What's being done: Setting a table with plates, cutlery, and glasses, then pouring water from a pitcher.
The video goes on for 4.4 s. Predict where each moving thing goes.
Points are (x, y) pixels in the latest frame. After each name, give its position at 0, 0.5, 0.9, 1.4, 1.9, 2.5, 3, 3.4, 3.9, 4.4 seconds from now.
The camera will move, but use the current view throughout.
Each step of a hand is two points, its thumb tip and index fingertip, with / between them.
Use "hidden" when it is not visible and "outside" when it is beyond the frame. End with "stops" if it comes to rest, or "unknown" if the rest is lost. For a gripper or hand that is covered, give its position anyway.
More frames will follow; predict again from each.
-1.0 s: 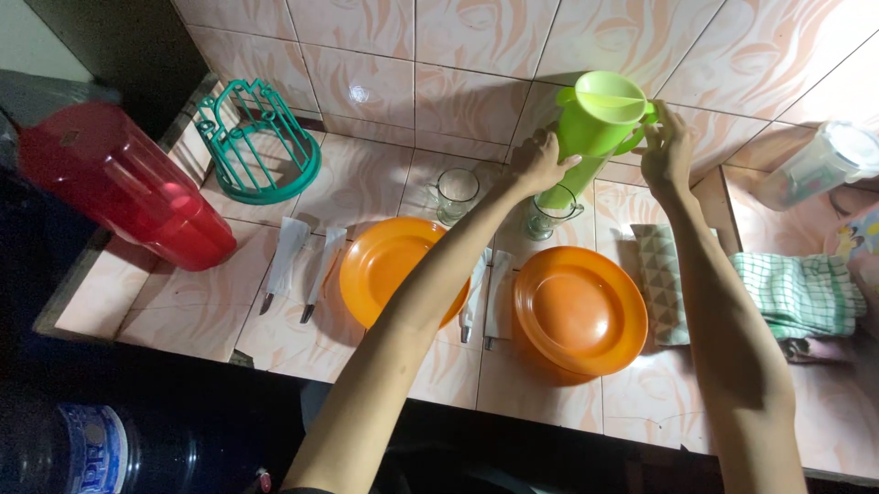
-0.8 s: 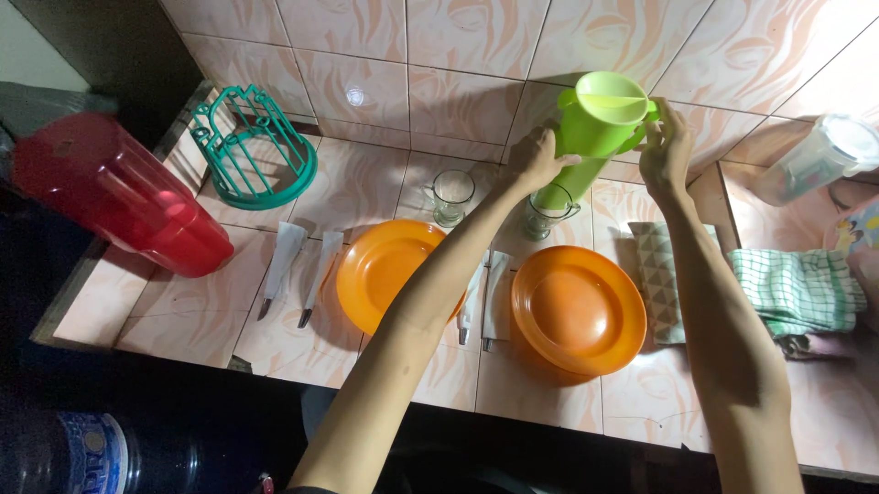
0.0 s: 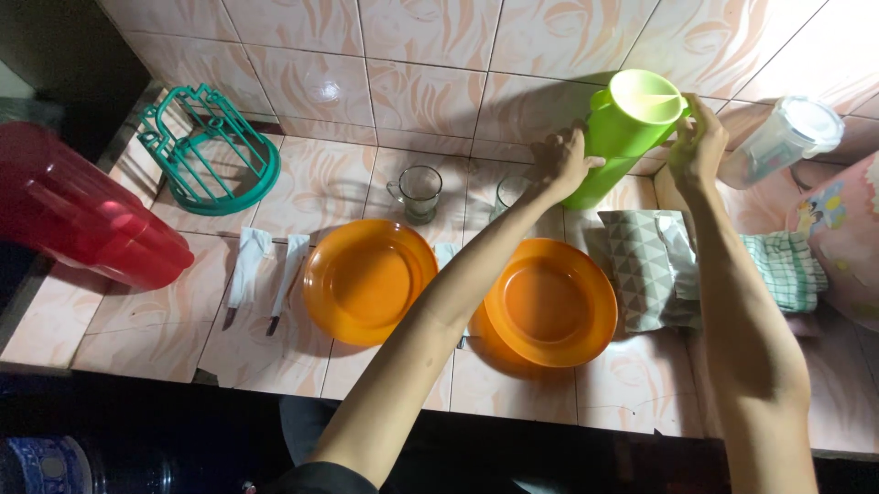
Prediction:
lime green pitcher: (621, 137) (645, 141) (670, 144) (673, 144) (656, 137) stops
grey triangle-patterned cloth: (648, 269) (648, 269) (648, 269) (648, 269) (648, 269) (644, 273) (642, 259) (646, 259) (629, 262) (625, 250)
left hand: (603, 160)/(578, 134) (633, 162)/(610, 126) (640, 180)/(634, 141) (637, 194)/(640, 141) (641, 203)/(647, 178) (658, 229)/(670, 214) (652, 231)/(669, 220) (645, 222)/(660, 205) (480, 197)/(489, 183) (274, 170)/(275, 155)
right hand: (681, 114)/(677, 93) (718, 120)/(705, 94) (749, 127)/(736, 103) (748, 134)/(756, 94) (753, 176)/(755, 141) (680, 270)/(679, 278) (662, 269)/(664, 269) (657, 272)/(660, 272) (620, 261)/(624, 258) (580, 233)/(579, 219)

